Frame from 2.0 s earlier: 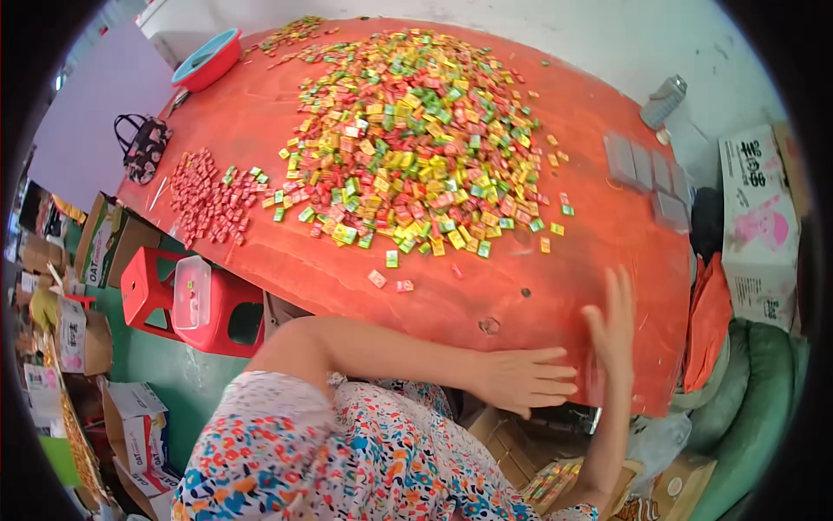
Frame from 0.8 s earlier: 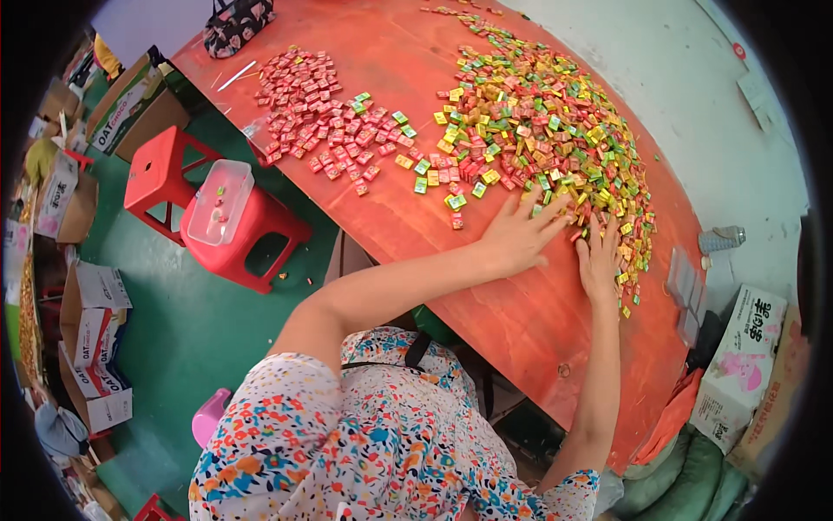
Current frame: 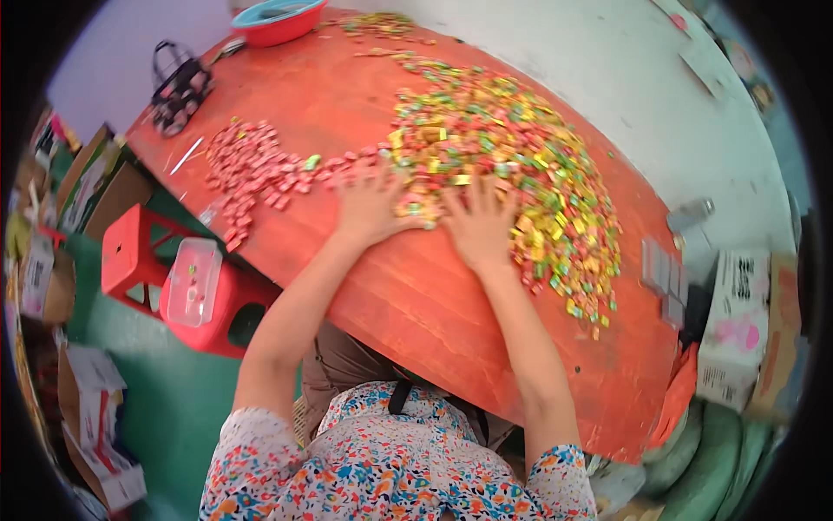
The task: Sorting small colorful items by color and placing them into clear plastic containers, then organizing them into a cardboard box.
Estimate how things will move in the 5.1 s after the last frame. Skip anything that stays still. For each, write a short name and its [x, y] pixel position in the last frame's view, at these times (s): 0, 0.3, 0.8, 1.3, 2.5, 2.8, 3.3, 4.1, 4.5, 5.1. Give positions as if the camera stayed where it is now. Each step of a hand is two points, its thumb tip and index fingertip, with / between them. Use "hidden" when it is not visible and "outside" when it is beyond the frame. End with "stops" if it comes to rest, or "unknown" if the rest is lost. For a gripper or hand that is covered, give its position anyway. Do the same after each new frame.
pile of multicolored wrapped candies: [501, 163] [500, 162] [494, 153] [484, 149] [488, 153] [507, 160] [511, 196] [547, 191] [548, 193] [534, 193]
small pile of red wrapped candies: [254, 172] [261, 165] [267, 150] [255, 142] [377, 96] [388, 125] stops
stack of clear plastic trays: [652, 264] [652, 264] [652, 264] [652, 264] [652, 264] [652, 264] [652, 264] [652, 264] [650, 260] [646, 305]
left hand: [421, 228]/[403, 166] [464, 214]/[441, 151] [350, 179]/[312, 132] [270, 162]/[229, 139] [401, 111]/[389, 94] [451, 213]/[441, 160] [448, 211]/[455, 177] [479, 266]/[492, 224] [478, 269]/[486, 228] [595, 336]/[605, 314]
right hand: [445, 218]/[448, 190] [487, 211]/[494, 183] [491, 214]/[500, 188] [492, 218]/[500, 194] [485, 217]/[492, 195] [483, 223]/[483, 201] [525, 336]/[527, 303] [560, 296]/[565, 277] [638, 266]/[655, 274] [647, 320]/[639, 321]

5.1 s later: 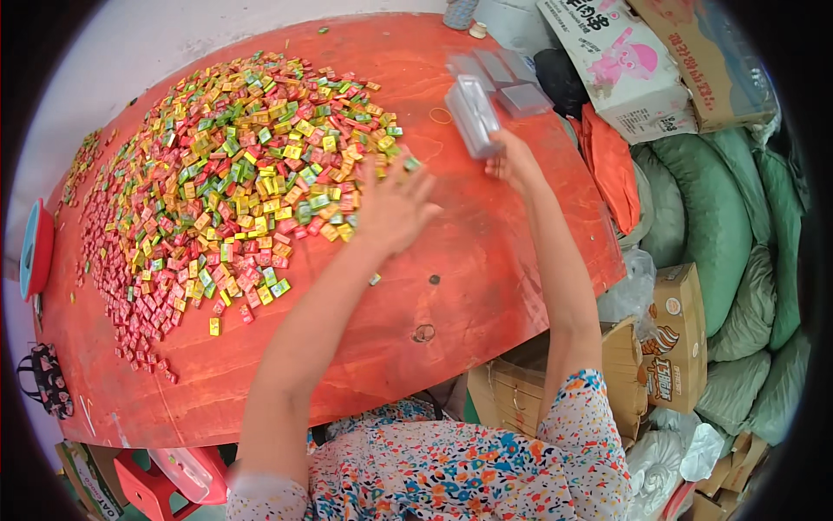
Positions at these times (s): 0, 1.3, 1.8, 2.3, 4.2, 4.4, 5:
stack of clear plastic trays: [472, 117] [439, 269] [402, 245] [400, 239] [400, 234] [397, 235] [405, 241]
clear plastic tray: hidden hidden [472, 216] [487, 140] stops
clear plastic tray: hidden hidden hidden hidden [449, 177] [471, 168] [471, 168]
left hand: [436, 208]/[429, 175] [427, 272]/[419, 230] [405, 245]/[379, 207] [415, 245]/[383, 209] [423, 242]/[385, 211] [426, 241]/[387, 211] [431, 246]/[397, 216]
right hand: [490, 129]/[484, 136] [447, 305]/[446, 296] [502, 229]/[505, 230] [468, 186]/[476, 180] [462, 196]/[469, 198] [460, 206]/[469, 199] [447, 252]/[443, 260]

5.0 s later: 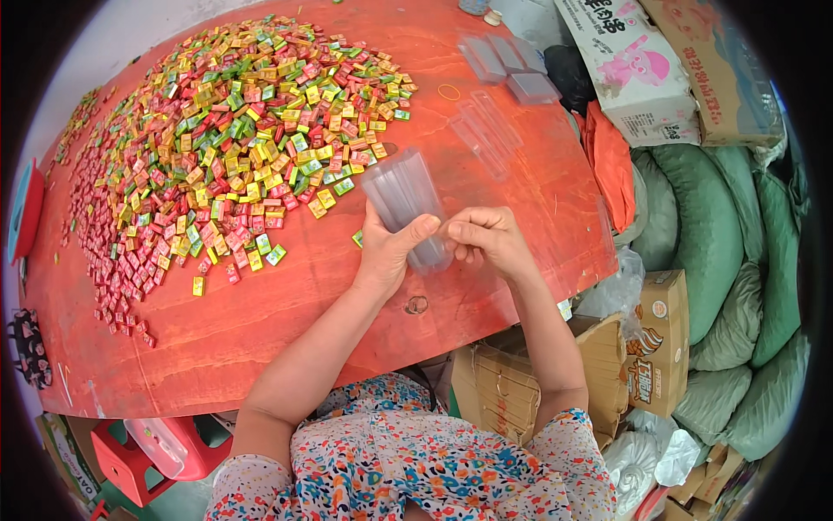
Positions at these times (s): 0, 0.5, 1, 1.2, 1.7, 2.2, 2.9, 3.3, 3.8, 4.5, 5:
stack of clear plastic trays: [407, 208] [406, 209] [418, 217] [410, 213] [402, 208] [405, 207] [403, 217] [351, 219] [376, 260] [372, 260] [353, 268]
clear plastic tray: hidden hidden hidden hidden hidden hidden hidden hidden [388, 244] [448, 200] [448, 200]
left hand: [433, 216]/[399, 185] [432, 211]/[398, 181] [437, 223]/[416, 190] [438, 223]/[406, 187] [428, 209]/[396, 182] [422, 205]/[391, 180] [433, 218]/[401, 190] [384, 214]/[347, 190] [395, 269]/[370, 235] [394, 270]/[370, 225] [375, 273]/[344, 237]
right hand: [448, 224]/[443, 233] [459, 218]/[461, 225] [450, 236]/[445, 246] [441, 239]/[442, 246] [439, 220]/[439, 221] [467, 185]/[478, 187] [470, 213]/[469, 226] [446, 224]/[459, 218] [422, 271]/[420, 278] [401, 297]/[406, 292] [435, 263]/[450, 259]

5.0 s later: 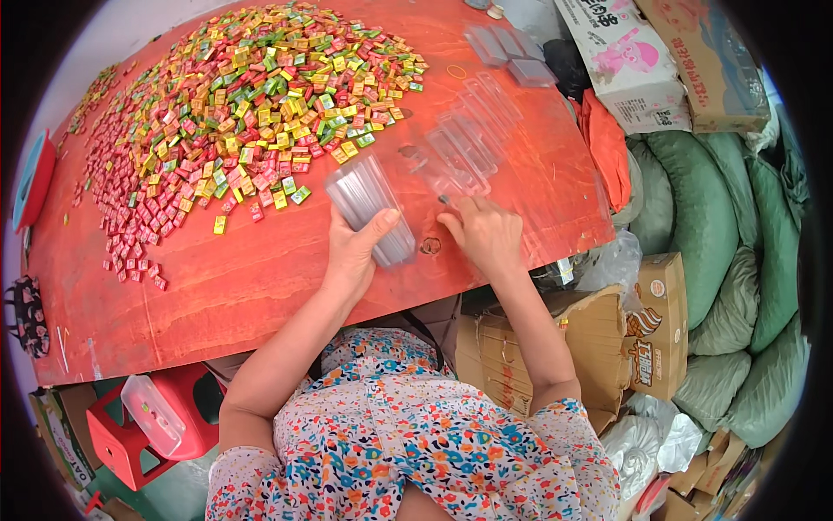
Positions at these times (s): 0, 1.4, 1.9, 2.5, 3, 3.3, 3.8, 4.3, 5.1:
stack of clear plastic trays: [371, 210] [353, 240] [355, 259] [302, 260] [331, 279] [302, 282] [263, 278] [272, 271] [280, 271]
clear plastic tray: hidden [398, 208] [421, 221] stops
left hand: [393, 210]/[363, 185] [370, 238]/[349, 213] [377, 269]/[353, 230] [317, 262]/[303, 233] [348, 299]/[339, 251] [315, 287]/[300, 252] [266, 288]/[262, 246] [272, 279]/[274, 239] [282, 283]/[282, 241]
right hand: [445, 212]/[459, 208] [413, 251]/[415, 256] [385, 299]/[391, 285] [417, 274]/[424, 274] [363, 319]/[368, 309] [391, 283]/[393, 286] [375, 293]/[394, 290] [370, 293]/[389, 287] [368, 293]/[387, 285]

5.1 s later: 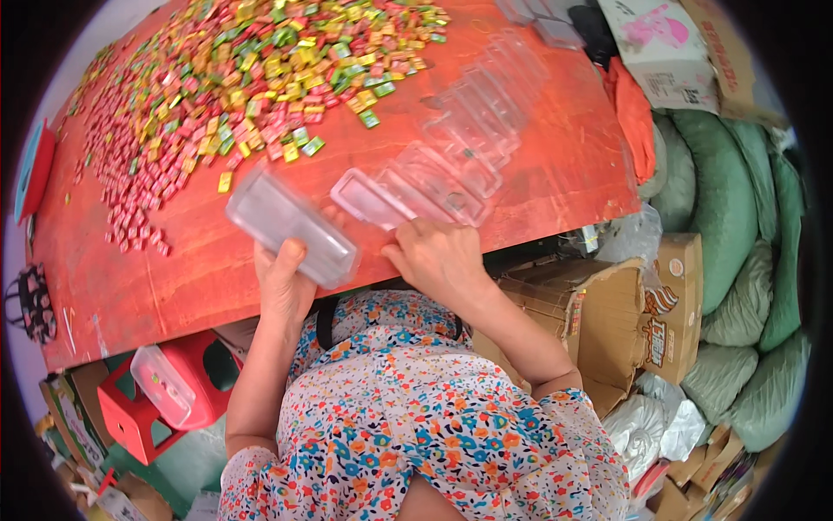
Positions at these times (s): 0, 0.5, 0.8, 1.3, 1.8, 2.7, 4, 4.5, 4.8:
stack of clear plastic trays: [292, 228] [314, 207] [395, 184] [444, 194] [457, 186] [470, 187] [494, 136] [506, 138] [502, 143]
clear plastic tray: [372, 203] hidden hidden hidden hidden [431, 198] stops
clear plastic tray: hidden hidden [567, 125] [594, 74] stops
clear plastic tray: hidden hidden hidden hidden [535, 182] [583, 83] stops
left hand: [293, 242]/[293, 196] [313, 221]/[314, 173] [399, 192]/[396, 156] [470, 214]/[442, 168] [485, 205]/[459, 161] [498, 208]/[474, 164] [523, 151]/[485, 117] [539, 160]/[503, 118] [533, 152]/[495, 115]
right hand: [387, 252]/[408, 244] [528, 176]/[535, 185] [571, 151]/[578, 164] [475, 238]/[476, 225] [534, 197]/[532, 202] [497, 228]/[494, 225] [531, 157]/[529, 151] [533, 179]/[524, 179] [544, 164]/[543, 171]

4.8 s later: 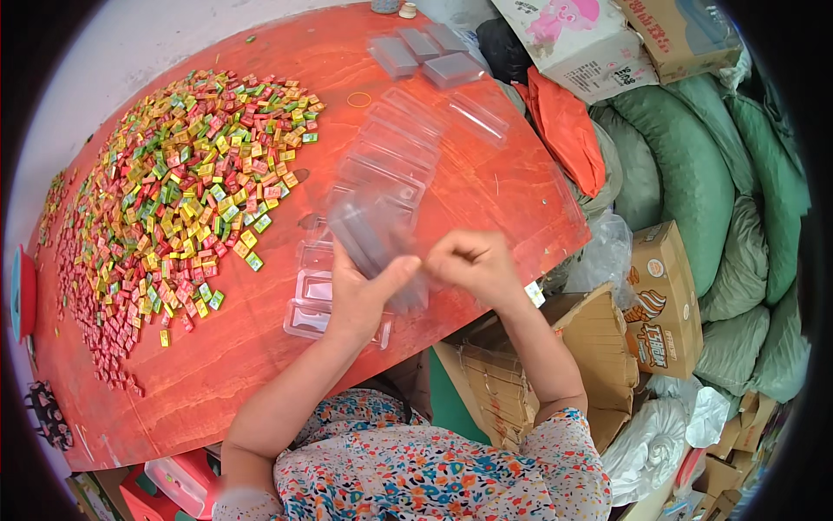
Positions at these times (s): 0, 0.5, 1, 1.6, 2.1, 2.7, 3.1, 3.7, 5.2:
stack of clear plastic trays: [377, 253] [372, 255] [389, 258] [383, 260] [383, 266] [394, 274] [383, 274] [391, 278] [371, 291]
clear plastic tray: [394, 234] [471, 149] stops
clear plastic tray: hidden hidden [406, 244] [477, 178] stops
clear plastic tray: hidden hidden hidden hidden [448, 203] [473, 188] stops
clear plastic tray: hidden hidden hidden hidden hidden hidden [442, 222] [467, 209] [467, 209]
left hand: [409, 255]/[369, 218] [402, 262]/[368, 224] [416, 264]/[379, 226] [410, 265]/[378, 228] [407, 267]/[377, 232] [421, 283]/[396, 246] [408, 275]/[383, 242] [418, 287]/[394, 250] [397, 296]/[373, 259]
right hand: [436, 254]/[438, 261] [470, 182]/[479, 177] [440, 266]/[439, 269] [425, 281]/[429, 271] [477, 233]/[482, 241] [425, 305]/[425, 305] [464, 256]/[472, 258] [420, 316]/[419, 311] [460, 288]/[473, 292]

